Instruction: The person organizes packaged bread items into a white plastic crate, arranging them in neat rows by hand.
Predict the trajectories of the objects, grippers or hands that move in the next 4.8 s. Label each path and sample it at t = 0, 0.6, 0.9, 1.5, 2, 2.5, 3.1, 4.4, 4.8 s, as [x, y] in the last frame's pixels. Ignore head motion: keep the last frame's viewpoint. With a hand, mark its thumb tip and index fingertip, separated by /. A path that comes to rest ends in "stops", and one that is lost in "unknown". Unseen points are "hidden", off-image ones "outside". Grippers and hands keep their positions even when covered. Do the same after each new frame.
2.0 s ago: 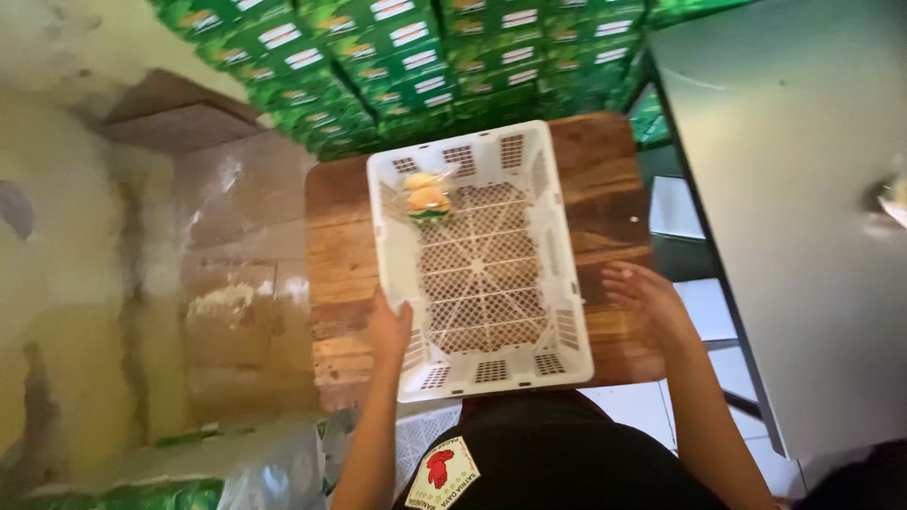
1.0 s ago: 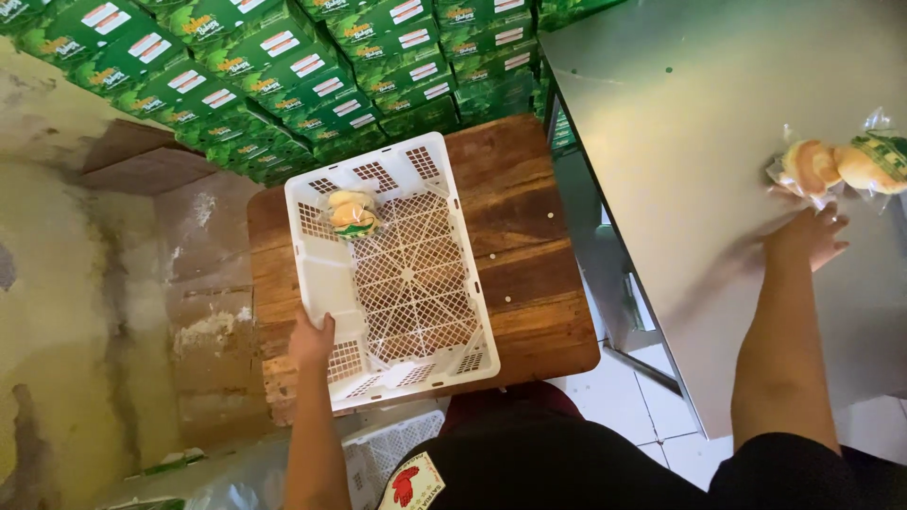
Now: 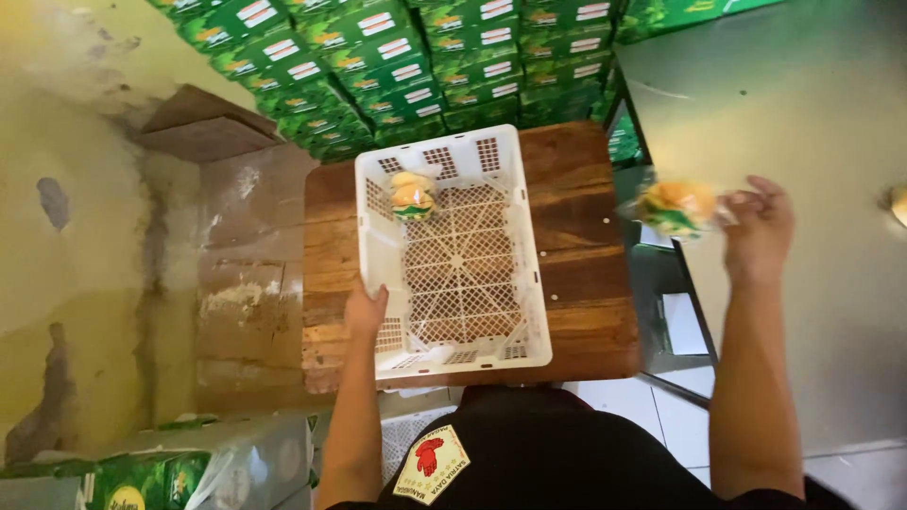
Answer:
wrapped bun with green label: [676, 207] [444, 223] [438, 218] [423, 212] [423, 214] [420, 213] [416, 213] [410, 220] [410, 220]
right hand: [737, 198]/[753, 181] [453, 205]/[456, 191] [446, 203]/[444, 192] [437, 194]/[445, 190] [424, 223]/[435, 216] [429, 218]/[430, 210] [434, 225]/[441, 207] [814, 272]/[809, 268] [843, 257]/[828, 257]

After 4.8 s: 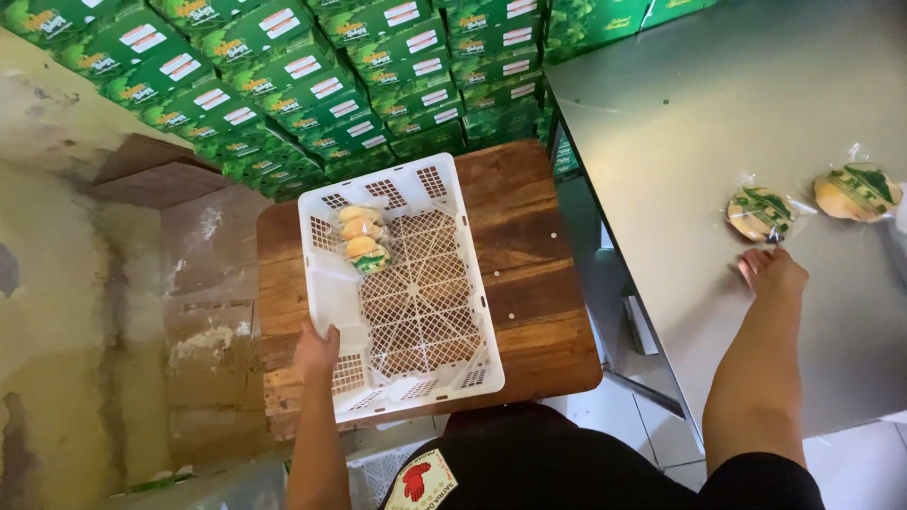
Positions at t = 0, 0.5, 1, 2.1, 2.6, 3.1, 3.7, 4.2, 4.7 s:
white plastic crate: [405, 288] [403, 285] [406, 284] [382, 288] stops
wrapped bun with green label: [760, 214] [732, 208] [549, 218] [385, 355] [394, 341] [394, 301] [367, 266] [358, 264] [364, 269]
left hand: [332, 327]/[310, 323] [331, 326]/[308, 319] [332, 326]/[314, 316] [354, 336]/[365, 344] [339, 341]/[340, 343] [314, 355]/[287, 326] [309, 354]/[285, 327] [317, 353]/[288, 325] [320, 349]/[292, 326]
right hand: [779, 246]/[766, 247] [766, 231]/[763, 228] [599, 236]/[597, 239] [380, 355]/[390, 335] [387, 347]/[399, 335] [378, 306]/[398, 291] [362, 281]/[384, 261] [349, 280]/[372, 259] [388, 341]/[386, 328]

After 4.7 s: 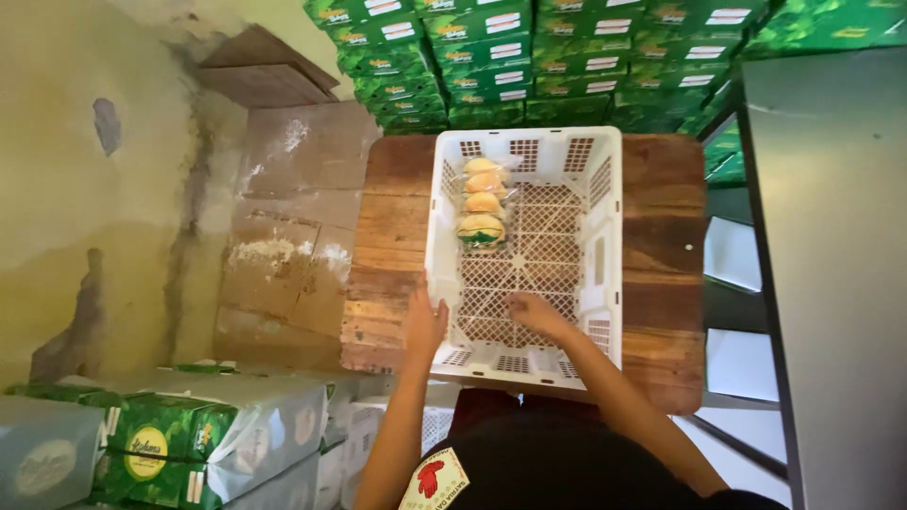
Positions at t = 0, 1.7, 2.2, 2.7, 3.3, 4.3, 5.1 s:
white plastic crate: [523, 259] [541, 264] [533, 255] stops
wrapped bun with green label: outside outside outside [849, 254] [566, 303] [488, 248] [488, 255]
left hand: [445, 304]/[423, 273] [646, 328]/[623, 290] [648, 323]/[624, 284] [651, 313]/[616, 273] [539, 306]/[532, 284] [452, 324]/[427, 292] [448, 324]/[427, 293]
right hand: [511, 313]/[506, 299] outside outside [872, 298]/[870, 295] [594, 332]/[599, 312] [485, 263]/[499, 244] [492, 266]/[511, 259]

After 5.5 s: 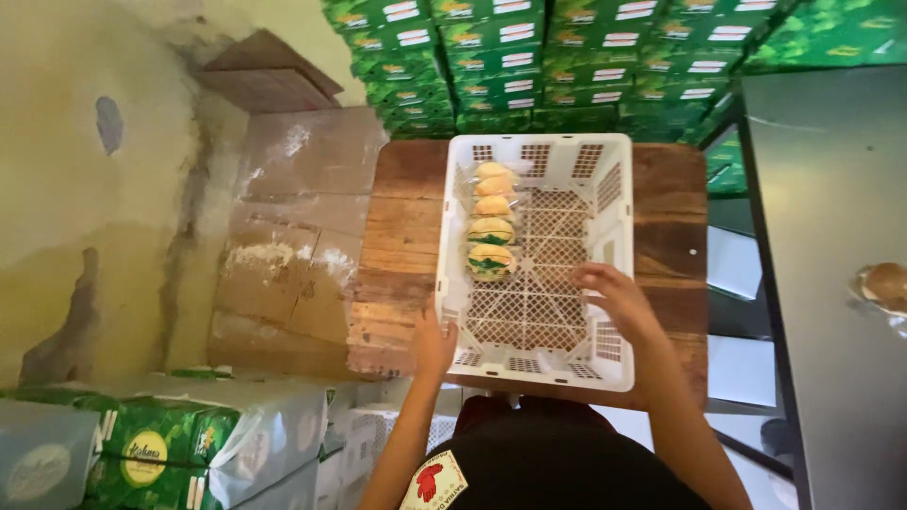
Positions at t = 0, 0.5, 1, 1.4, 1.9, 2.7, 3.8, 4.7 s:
wrapped bun with green label: [887, 288] [887, 288] [887, 288] [892, 272] [711, 260] [531, 319] [487, 281] [476, 277]
left hand: [454, 324]/[433, 297] [446, 320]/[428, 309] [452, 319]/[433, 308] [454, 319]/[433, 309] [511, 313]/[481, 283] [510, 323]/[504, 310] [450, 317]/[427, 282] [451, 318]/[430, 282]
right hand: [583, 285]/[582, 268] [865, 324]/[874, 317] [903, 310]/[888, 311] [898, 289]/[888, 294] [736, 275]/[736, 287] [539, 322]/[543, 306] [496, 296]/[514, 281] [490, 246]/[489, 229]

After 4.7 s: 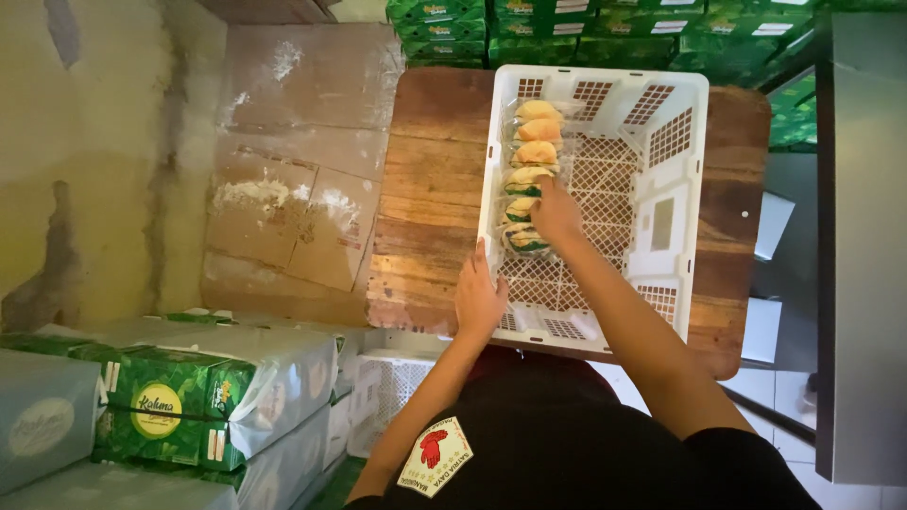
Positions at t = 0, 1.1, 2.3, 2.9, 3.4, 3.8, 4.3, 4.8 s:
white plastic crate: [588, 207] [588, 207] [588, 207] [588, 207] [588, 207] [588, 207] [564, 225] [557, 225]
left hand: [502, 281]/[481, 241] [503, 275]/[483, 237] [503, 280]/[481, 240] [503, 275]/[481, 237] [502, 277]/[480, 235] [494, 275]/[475, 235] [481, 275]/[458, 241] [465, 258]/[451, 266]
right hand: [540, 204]/[539, 185] [553, 126]/[547, 105] [578, 158]/[568, 169] [584, 126]/[562, 139] [586, 112]/[570, 125] [646, 197]/[653, 177] [636, 261]/[651, 253] [639, 264]/[650, 259]

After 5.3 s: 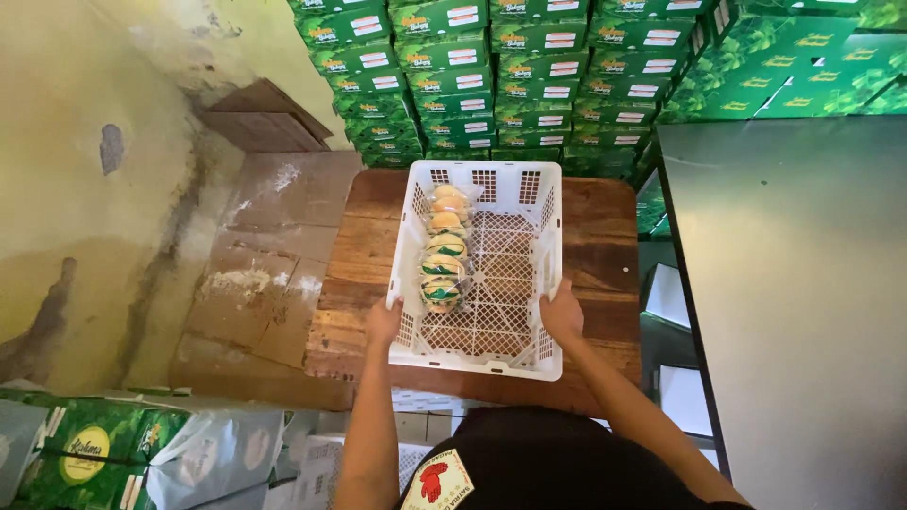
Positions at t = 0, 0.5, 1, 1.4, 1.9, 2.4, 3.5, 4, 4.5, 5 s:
left hand: [401, 300]/[395, 303] [407, 298]/[406, 303] [405, 298]/[405, 302] [402, 298]/[404, 303] [410, 304]/[401, 288] [452, 351]/[445, 347] [452, 332]/[448, 325] [451, 338]/[451, 330] [442, 330]/[441, 331] [445, 329]/[443, 329]

